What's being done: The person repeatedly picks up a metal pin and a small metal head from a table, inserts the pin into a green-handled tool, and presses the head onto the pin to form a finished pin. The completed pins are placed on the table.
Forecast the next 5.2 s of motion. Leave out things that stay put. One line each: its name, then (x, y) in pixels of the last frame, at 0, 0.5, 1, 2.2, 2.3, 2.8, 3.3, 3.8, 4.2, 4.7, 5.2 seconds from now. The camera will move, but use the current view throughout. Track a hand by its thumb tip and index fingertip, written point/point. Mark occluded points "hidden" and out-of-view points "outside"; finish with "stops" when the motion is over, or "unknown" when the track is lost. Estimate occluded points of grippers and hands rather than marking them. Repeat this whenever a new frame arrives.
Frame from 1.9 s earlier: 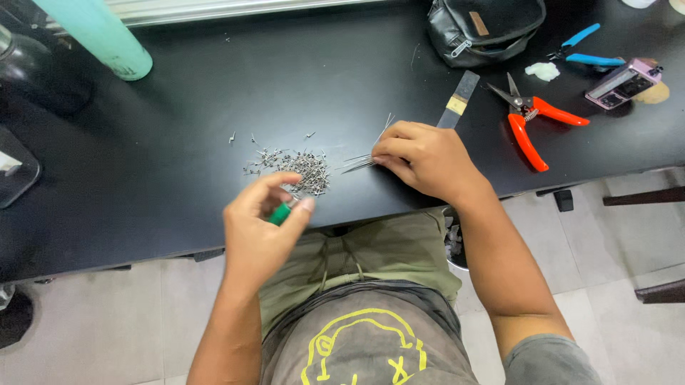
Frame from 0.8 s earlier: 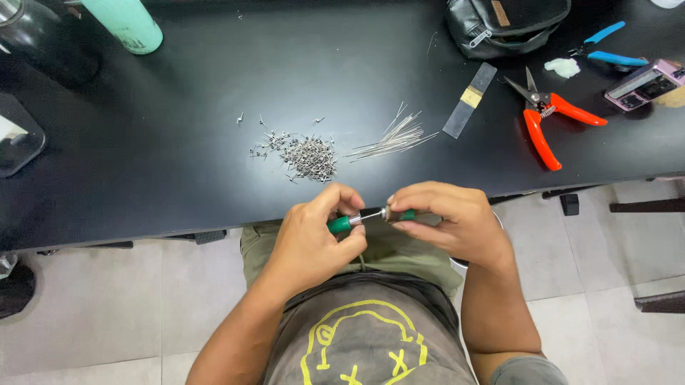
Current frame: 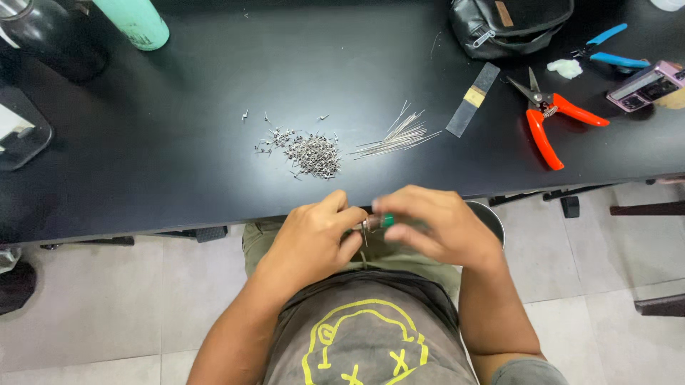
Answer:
green-handled tool with thin metal rod: (353, 227) (350, 232) (354, 231) (326, 215) (347, 224) (356, 237) (347, 224) (352, 229) (351, 228) (354, 230) (349, 223)
green-handled tool with round metal socket: (383, 221) (385, 227) (382, 229) hidden hidden hidden (398, 215) (387, 225) (383, 222) (380, 225) (391, 216)
thin metal pin: hidden hidden hidden hidden hidden (381, 228) (360, 199) (367, 219) (367, 219) (366, 229) (364, 219)
left hand: (355, 228)/(360, 225) (354, 231)/(371, 219) (357, 234)/(377, 199) (349, 212)/(353, 183) (366, 228)/(377, 205) (372, 243)/(386, 228) (364, 230)/(364, 208) (366, 244)/(367, 206) (358, 229)/(376, 193) (353, 228)/(366, 221) (358, 239)/(365, 176)
right hand: (384, 226)/(374, 213) (382, 231)/(376, 223) (384, 215)/(387, 239) (414, 131)/(418, 136) (407, 158)/(409, 161) (393, 207)/(387, 209) (394, 221)/(394, 214) (393, 204)/(398, 239) (386, 209)/(400, 234) (387, 209)/(386, 228) (394, 219)/(383, 209)

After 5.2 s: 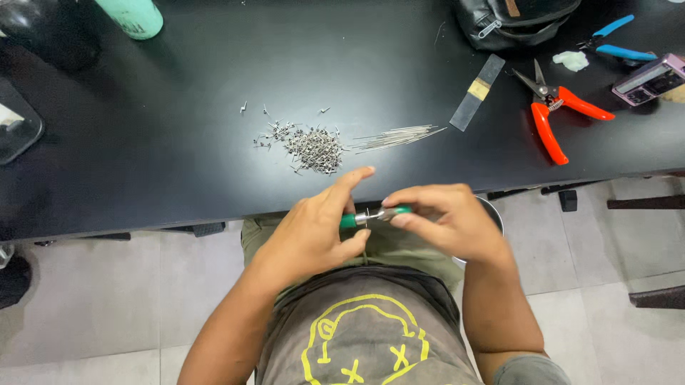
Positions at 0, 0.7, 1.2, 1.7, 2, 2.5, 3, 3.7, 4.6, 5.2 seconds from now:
green-handled tool with thin metal rod: (351, 220) (311, 200) (358, 232) (351, 219) (351, 230) (356, 228) (353, 229) (355, 222) (352, 220) (356, 225)
green-handled tool with round metal socket: (394, 213) hidden hidden (406, 211) (385, 224) (388, 223) (389, 220) (390, 215) (407, 198) (419, 186)
thin metal pin: hidden hidden (390, 215) (362, 191) (373, 207) (369, 237) (369, 218) (372, 218) hidden hidden
left hand: (360, 236)/(368, 172) (336, 191)/(332, 154) (375, 240)/(391, 221) (367, 228)/(369, 205) (367, 239)/(372, 217) (359, 228)/(364, 227) (357, 229)/(379, 197) (360, 227)/(378, 179) (369, 224)/(380, 203) (372, 229)/(382, 210)
right hand: (398, 217)/(386, 205) (415, 122)/(417, 127) (401, 191)/(398, 198) (403, 219)/(399, 204) (396, 236)/(397, 246) (388, 235)/(381, 227) (390, 225)/(385, 215) (391, 218)/(380, 210) (411, 151)/(419, 156) (416, 198)/(398, 172)

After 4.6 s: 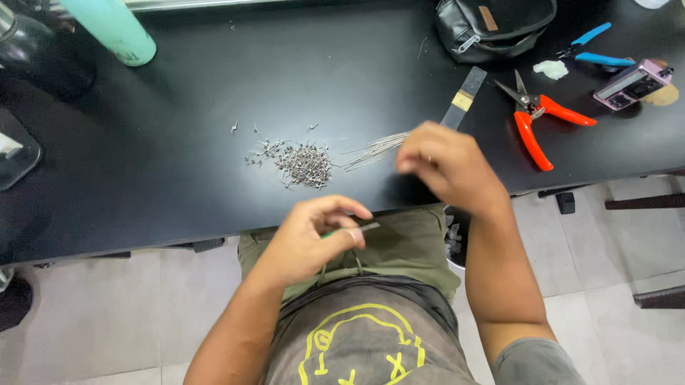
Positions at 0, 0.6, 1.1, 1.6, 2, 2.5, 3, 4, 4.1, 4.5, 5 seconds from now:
green-handled tool with thin metal rod: (340, 232) (344, 236) (341, 239) (347, 238) (345, 237) (343, 243) (331, 220) (304, 219) (302, 223) (333, 232) (347, 247)
green-handled tool with round metal socket: (393, 208) (404, 196) (376, 232) (378, 231) (376, 228) (379, 237) (419, 181) hidden hidden hidden hidden
thin metal pin: hidden (366, 210) (361, 218) (361, 243) (359, 240) (362, 242) hidden hidden hidden hidden hidden
left hand: (356, 235)/(367, 214) (360, 240)/(369, 221) (359, 243)/(362, 225) (349, 238)/(353, 236) (348, 236)/(356, 232) (349, 242)/(364, 235) (345, 234)/(344, 170) (324, 211)/(323, 189) (322, 214)/(321, 192) (351, 232)/(357, 208) (365, 252)/(378, 236)
right hand: (396, 163)/(403, 167) (401, 208)/(383, 183) (381, 237)/(381, 247) (375, 240)/(369, 217) (376, 233)/(370, 217) (377, 243)/(369, 234) (408, 195)/(401, 170) (378, 143)/(379, 139) (397, 149)/(398, 139) (401, 142)/(410, 147) (380, 209)/(382, 213)

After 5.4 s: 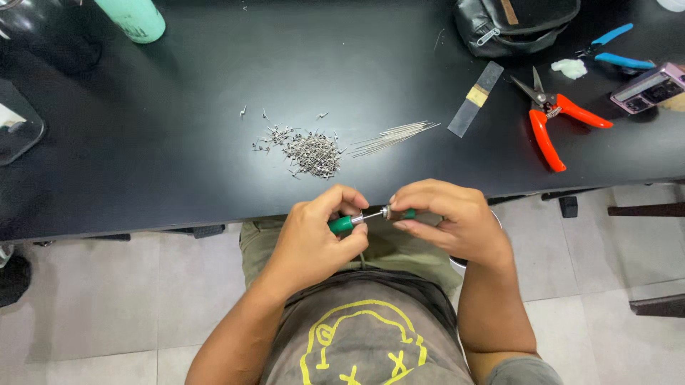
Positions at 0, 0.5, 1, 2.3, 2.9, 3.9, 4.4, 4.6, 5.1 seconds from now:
green-handled tool with thin metal rod: (345, 224) (351, 235) (349, 235) (312, 190) (346, 225) (350, 230) stops
green-handled tool with round metal socket: (399, 213) (386, 230) (380, 229) (459, 146) hidden (391, 223) (389, 230) stops
thin metal pin: (359, 206) (370, 218) (365, 219) hidden hidden hidden hidden hidden hidden
thin metal pin: hidden hidden hidden hidden hidden (366, 207) (369, 220) (369, 243) (369, 225)
left hand: (362, 229)/(364, 209) (364, 242)/(361, 219) (354, 229)/(373, 205) (333, 189)/(319, 136) (365, 231)/(373, 205) (366, 235)/(369, 216) (360, 232)/(370, 222) (357, 229)/(374, 213) (361, 233)/(378, 203)
right hand: (398, 219)/(391, 207) (392, 222)/(392, 231) (388, 221)/(380, 226) (438, 152)/(432, 128) (414, 143)/(418, 151) (404, 225)/(397, 234) (392, 207)/(407, 241) (389, 232)/(380, 225) (389, 210)/(406, 240)

